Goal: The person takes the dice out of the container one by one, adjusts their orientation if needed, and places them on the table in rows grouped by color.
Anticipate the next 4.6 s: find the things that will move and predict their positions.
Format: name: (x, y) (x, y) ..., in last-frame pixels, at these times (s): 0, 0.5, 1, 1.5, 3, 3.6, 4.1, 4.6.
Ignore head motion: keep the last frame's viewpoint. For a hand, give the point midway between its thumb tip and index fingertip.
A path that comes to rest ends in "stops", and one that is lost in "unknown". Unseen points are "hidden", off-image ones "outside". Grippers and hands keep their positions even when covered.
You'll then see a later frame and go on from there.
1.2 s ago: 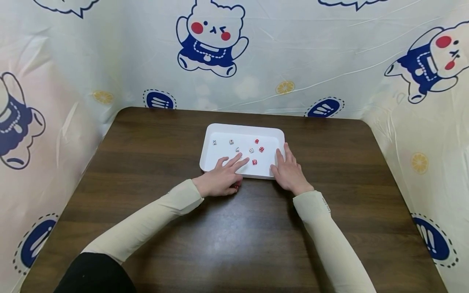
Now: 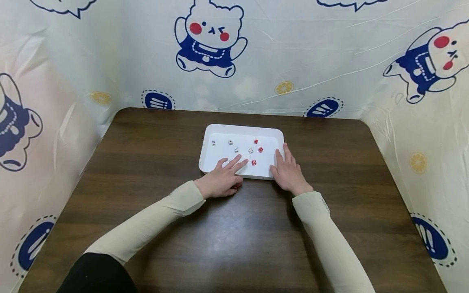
left hand: (228, 190) (229, 190) (229, 191) (233, 190) (245, 157) (247, 161) stops

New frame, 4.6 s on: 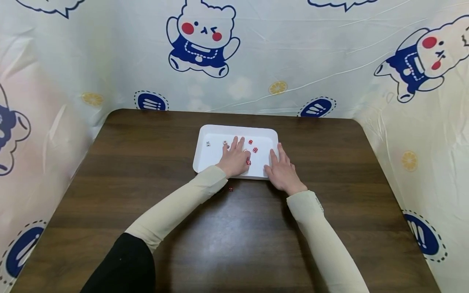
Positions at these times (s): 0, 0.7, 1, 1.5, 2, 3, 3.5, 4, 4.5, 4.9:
red die: (248, 163) (248, 163) (248, 163) (249, 163) (249, 164) (248, 164) (247, 165) (247, 169) (247, 172) (248, 177)
left hand: (241, 163) (240, 163) (241, 163) (241, 163) (242, 164) (240, 167) (239, 167) (239, 171) (239, 174) (240, 179)

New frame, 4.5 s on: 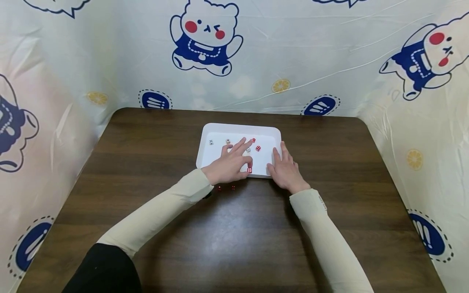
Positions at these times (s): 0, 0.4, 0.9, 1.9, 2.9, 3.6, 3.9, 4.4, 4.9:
red die: (250, 170) (251, 175) (251, 179) (250, 186) stops
left hand: (241, 172) (243, 177) (243, 182) (241, 189) (240, 188) (241, 188) (241, 188) (241, 189) (242, 184)

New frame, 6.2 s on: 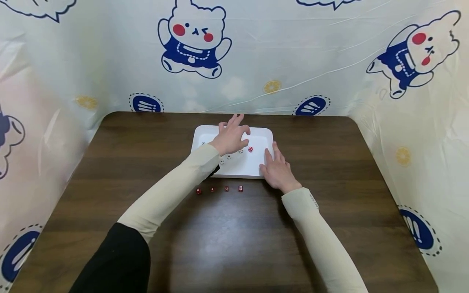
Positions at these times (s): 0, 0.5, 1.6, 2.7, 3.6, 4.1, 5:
left hand: (241, 139) (241, 138) (240, 144) (241, 146) (241, 145) (240, 144) (240, 149)

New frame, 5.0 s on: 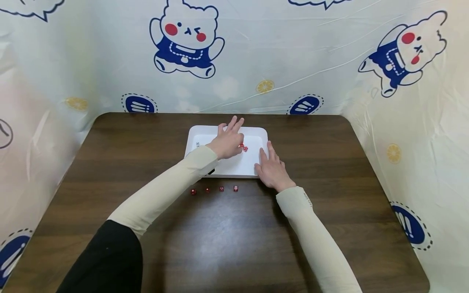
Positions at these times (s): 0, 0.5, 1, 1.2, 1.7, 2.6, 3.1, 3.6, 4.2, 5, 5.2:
red die: (242, 146) (243, 151) (244, 160) (245, 166) (245, 172) (247, 184) (246, 187) stops
left hand: (234, 148) (235, 154) (236, 162) (236, 167) (237, 176) (239, 188) stops

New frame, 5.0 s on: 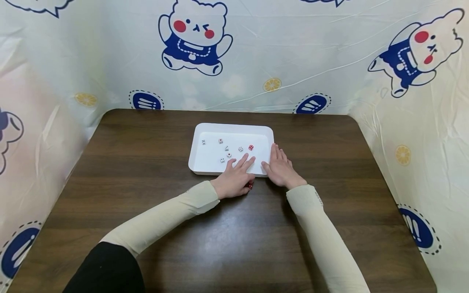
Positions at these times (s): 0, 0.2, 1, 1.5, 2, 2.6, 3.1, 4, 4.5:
red die: (251, 147) (251, 147) (251, 147) (251, 147) (251, 147) (251, 147) (251, 149) (253, 157) (253, 157)
left hand: (242, 189) (242, 189) (243, 174) (243, 159) (243, 152) (244, 148) (245, 150) (246, 158) (246, 158)

